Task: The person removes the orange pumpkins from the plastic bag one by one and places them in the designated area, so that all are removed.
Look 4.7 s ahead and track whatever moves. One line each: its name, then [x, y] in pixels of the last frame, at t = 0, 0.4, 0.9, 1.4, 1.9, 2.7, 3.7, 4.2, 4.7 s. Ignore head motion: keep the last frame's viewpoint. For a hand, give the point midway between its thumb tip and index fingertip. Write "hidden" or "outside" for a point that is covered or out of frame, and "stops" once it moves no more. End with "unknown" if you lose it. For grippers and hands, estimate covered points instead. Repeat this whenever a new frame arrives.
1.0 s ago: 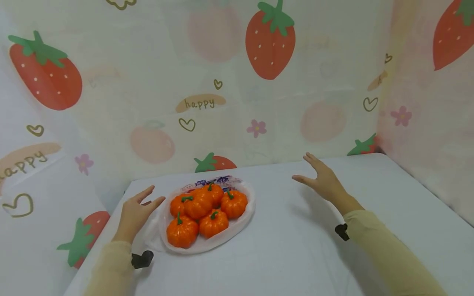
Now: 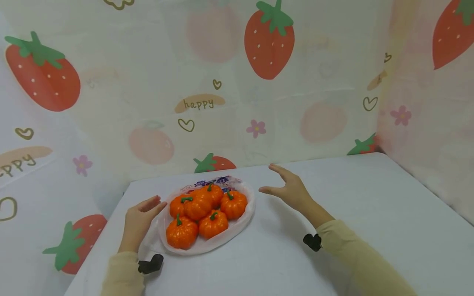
small orange pumpkin: [197, 204] [197, 204] [197, 204] [197, 204] [197, 204] [197, 205] [205, 198] [214, 195] [231, 192]
right hand: [260, 175] [246, 179] [229, 184] [211, 190] [200, 195] [195, 196] [201, 191] [212, 190] [226, 187]

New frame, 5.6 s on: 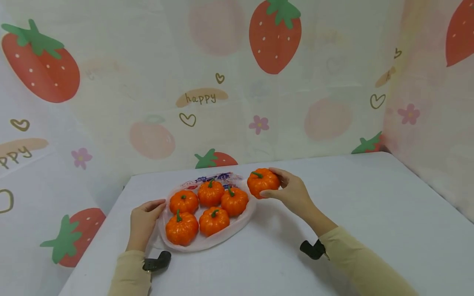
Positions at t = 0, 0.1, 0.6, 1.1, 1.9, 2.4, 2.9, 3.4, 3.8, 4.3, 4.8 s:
small orange pumpkin: [263, 183] [266, 183] [279, 182] [288, 184] [290, 188] [288, 190] [287, 194] [289, 195] stops
right hand: [259, 177] [263, 177] [276, 176] [283, 177] [286, 181] [284, 183] [282, 186] [285, 188] [287, 191] [291, 184] [273, 188]

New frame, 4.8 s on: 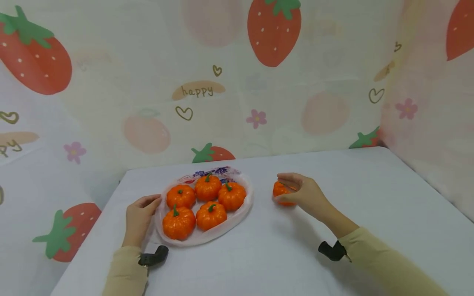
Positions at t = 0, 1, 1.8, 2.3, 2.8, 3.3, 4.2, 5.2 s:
small orange pumpkin: [232, 196] [232, 196] [232, 196] [232, 196] [232, 194] [235, 191] [244, 194] [285, 200]
right hand: [270, 184] [234, 185] [227, 185] [228, 188] [229, 186] [233, 183] [242, 187] [282, 193]

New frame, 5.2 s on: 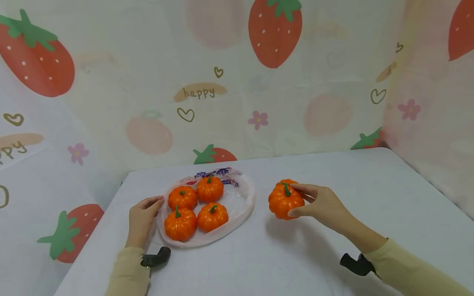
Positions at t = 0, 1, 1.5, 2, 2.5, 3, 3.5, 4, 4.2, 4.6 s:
small orange pumpkin: [286, 201] [334, 190] [337, 189] [328, 188] stops
right hand: [283, 194] [327, 183] [330, 182] [322, 182] [321, 182] [322, 182] [322, 181] [321, 180] [314, 185] [299, 199]

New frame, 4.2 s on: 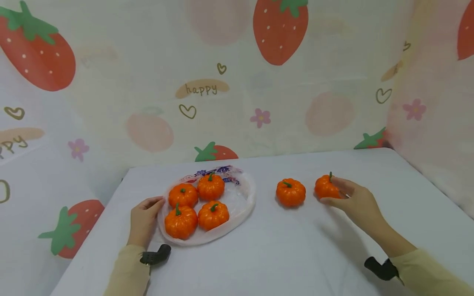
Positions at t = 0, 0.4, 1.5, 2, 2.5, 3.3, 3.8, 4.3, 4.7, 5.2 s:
small orange pumpkin: [213, 215] [213, 215] [213, 215] [213, 215] [213, 215] [213, 214] [214, 212] [224, 208] [243, 208] [266, 210]
right hand: [317, 185] [301, 200] [239, 199] [223, 197] [213, 200] [213, 205] [213, 203] [224, 200] [242, 199] [265, 200]

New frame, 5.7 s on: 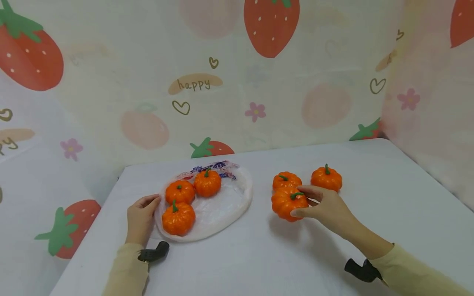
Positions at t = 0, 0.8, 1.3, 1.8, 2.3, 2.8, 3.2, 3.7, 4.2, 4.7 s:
small orange pumpkin: [290, 204] [331, 206] [356, 202] [368, 190] [369, 178] stops
right hand: [287, 195] [326, 198] [350, 193] [364, 181] [365, 170] [363, 168] [362, 170] [362, 171] [360, 161] [317, 160]

